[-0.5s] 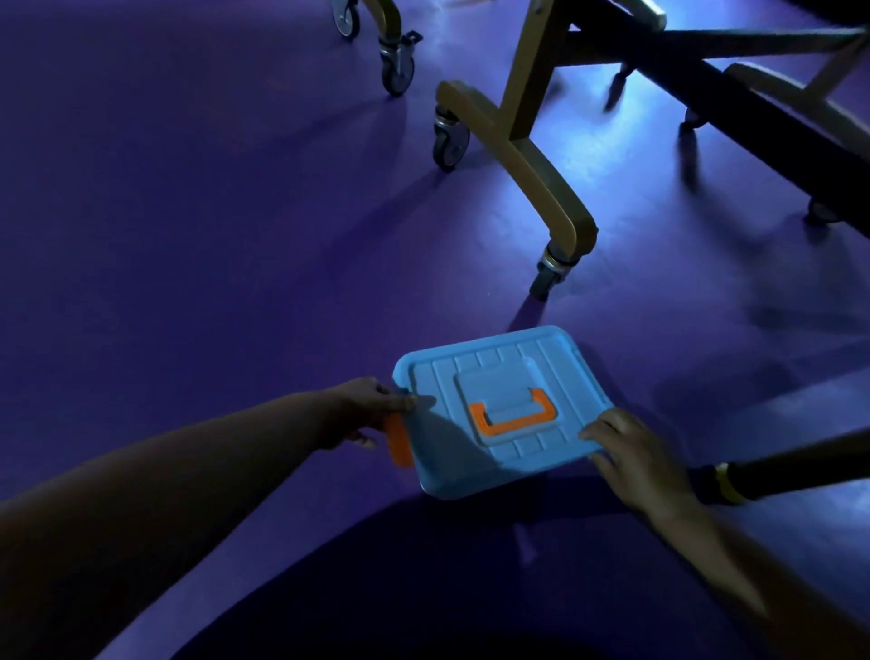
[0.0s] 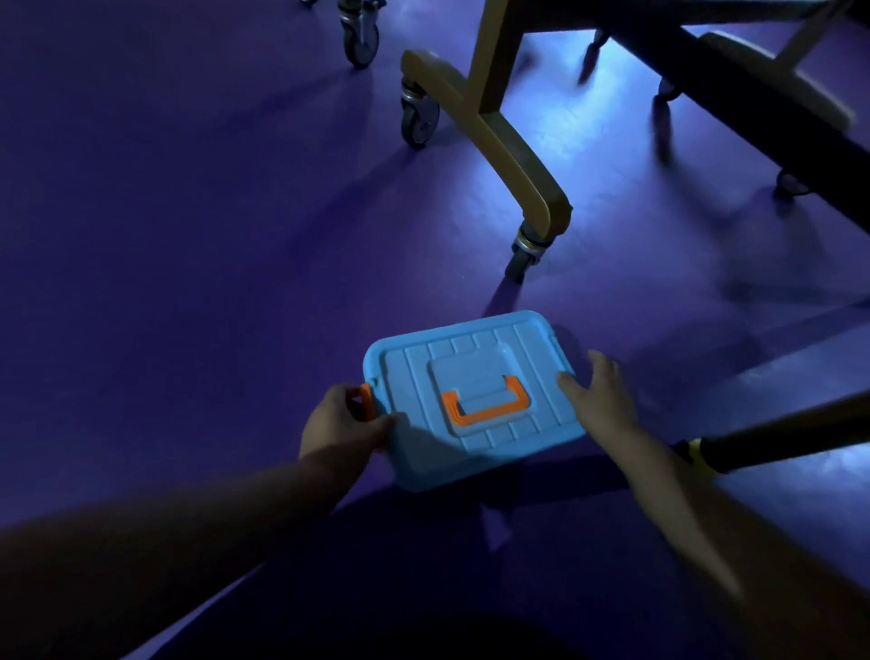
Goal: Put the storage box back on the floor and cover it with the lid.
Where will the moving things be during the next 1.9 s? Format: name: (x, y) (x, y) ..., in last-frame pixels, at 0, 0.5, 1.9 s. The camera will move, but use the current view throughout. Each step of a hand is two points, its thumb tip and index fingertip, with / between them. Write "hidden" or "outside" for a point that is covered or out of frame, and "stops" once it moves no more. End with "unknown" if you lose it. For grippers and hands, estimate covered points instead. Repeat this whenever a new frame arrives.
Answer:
blue lid with orange handle: (476, 396) (474, 364) (523, 348)
storage box with orange latches: (476, 410) (473, 376) (519, 365)
left hand: (395, 417)/(367, 399) (390, 372)/(373, 325) (464, 355)/(444, 371)
right hand: (561, 376)/(591, 354) (556, 366)/(555, 374) (557, 377)/(556, 407)

